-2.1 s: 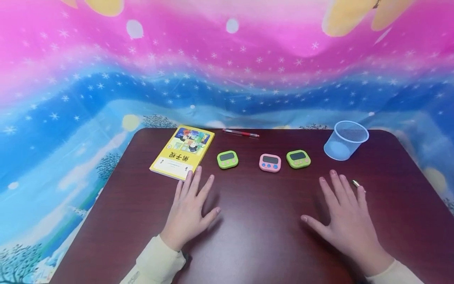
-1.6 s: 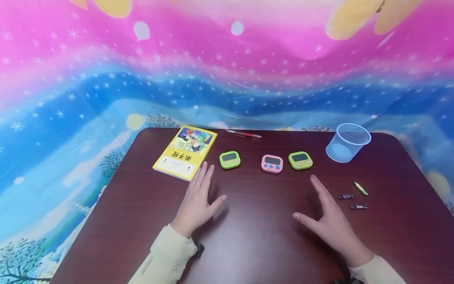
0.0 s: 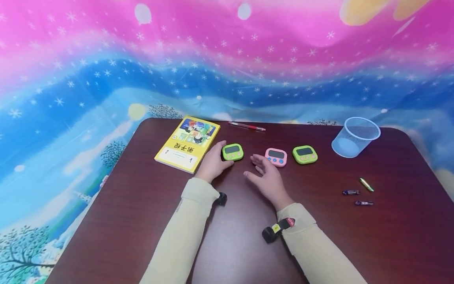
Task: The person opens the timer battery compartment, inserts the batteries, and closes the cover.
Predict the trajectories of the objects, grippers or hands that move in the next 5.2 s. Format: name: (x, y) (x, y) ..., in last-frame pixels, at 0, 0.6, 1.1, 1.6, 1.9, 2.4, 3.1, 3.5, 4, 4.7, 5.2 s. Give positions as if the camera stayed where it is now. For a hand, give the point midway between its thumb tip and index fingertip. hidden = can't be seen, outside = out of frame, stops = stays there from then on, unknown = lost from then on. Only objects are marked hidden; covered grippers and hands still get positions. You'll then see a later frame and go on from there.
green digital timer: (233, 152) (243, 162) (258, 179) (268, 191) (272, 192) (276, 191) (279, 197) (277, 190) (276, 188) (279, 192) (281, 195)
left hand: (231, 151) (242, 162) (256, 179) (265, 191) (269, 192) (271, 191) (269, 194) (267, 191) (266, 190) (275, 192) (279, 196)
right hand: (251, 164) (256, 170) (272, 179) (280, 190) (282, 193) (285, 193) (289, 195) (293, 188) (284, 191) (288, 195) (286, 188)

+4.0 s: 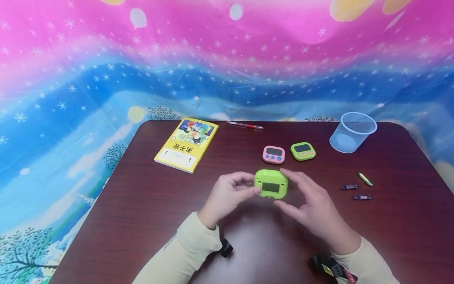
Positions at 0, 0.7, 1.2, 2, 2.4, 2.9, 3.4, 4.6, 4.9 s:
green digital timer: (271, 184) (274, 188) (275, 190) (282, 201) (281, 200) (281, 201) (281, 204) (266, 188) (258, 179)
green battery cover: (271, 174) (275, 178) (277, 180) (286, 187) (286, 187) (286, 189) (287, 191) (297, 185) (293, 194)
left hand: (263, 187) (271, 188) (275, 192) (283, 202) (282, 201) (282, 201) (282, 204) (266, 188) (258, 181)
right hand: (281, 188) (284, 191) (282, 184) (284, 189) (285, 187) (291, 194) (294, 197) (306, 190) (301, 197)

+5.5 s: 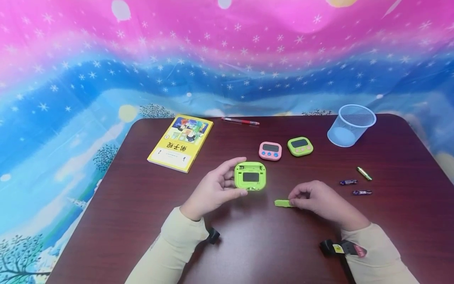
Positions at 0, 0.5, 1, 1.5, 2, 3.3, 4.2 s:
right hand: (293, 203) (295, 201) (294, 201) (307, 190) (334, 169) (365, 172) (365, 164)

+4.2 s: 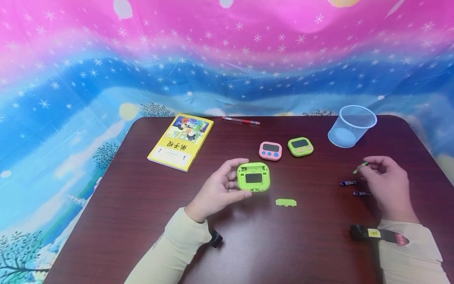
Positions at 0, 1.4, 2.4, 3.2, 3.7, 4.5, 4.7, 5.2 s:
green digital timer: (253, 177) (262, 186) (272, 196) (271, 195) (271, 195) (273, 199) (274, 199) (272, 194)
green and gold battery: (360, 167) (295, 174) (272, 188) (273, 186) (274, 187) (274, 191) (274, 191) (272, 186)
left hand: (252, 179) (261, 187) (272, 197) (271, 195) (271, 196) (274, 201) (274, 199) (272, 195)
right hand: (365, 165) (303, 177) (282, 192) (284, 188) (285, 187) (283, 191) (284, 189) (290, 186)

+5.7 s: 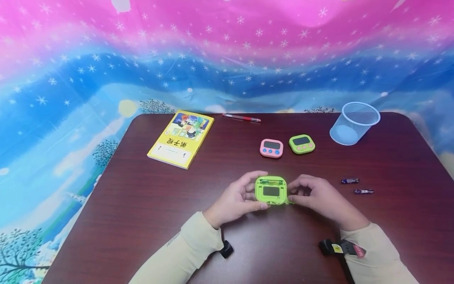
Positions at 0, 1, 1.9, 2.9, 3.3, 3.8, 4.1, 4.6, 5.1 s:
green digital timer: (271, 190) (272, 193) (274, 199) (274, 200) (273, 198) (267, 201) (265, 202) (263, 193) (263, 193)
green battery cover: (289, 200) (289, 191) (278, 184) (275, 191) (273, 189) (269, 192) (266, 193) (264, 185) (264, 185)
left hand: (271, 191) (271, 195) (274, 199) (275, 200) (273, 197) (270, 189) (270, 190) (267, 184) (267, 183)
right hand: (291, 196) (294, 192) (288, 185) (282, 192) (281, 189) (275, 194) (274, 193) (271, 188) (271, 188)

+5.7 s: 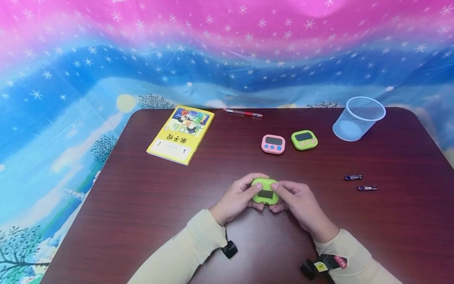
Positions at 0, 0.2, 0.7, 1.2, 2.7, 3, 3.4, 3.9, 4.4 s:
green digital timer: (265, 192) (265, 192) (267, 186) (265, 186) (269, 191) (284, 169) (266, 144) (249, 140) (242, 139)
left hand: (269, 182) (268, 181) (265, 178) (263, 184) (267, 192) stops
right hand: (273, 187) (273, 186) (275, 183) (271, 190) (276, 192) (289, 172) (272, 146) (254, 140) (247, 139)

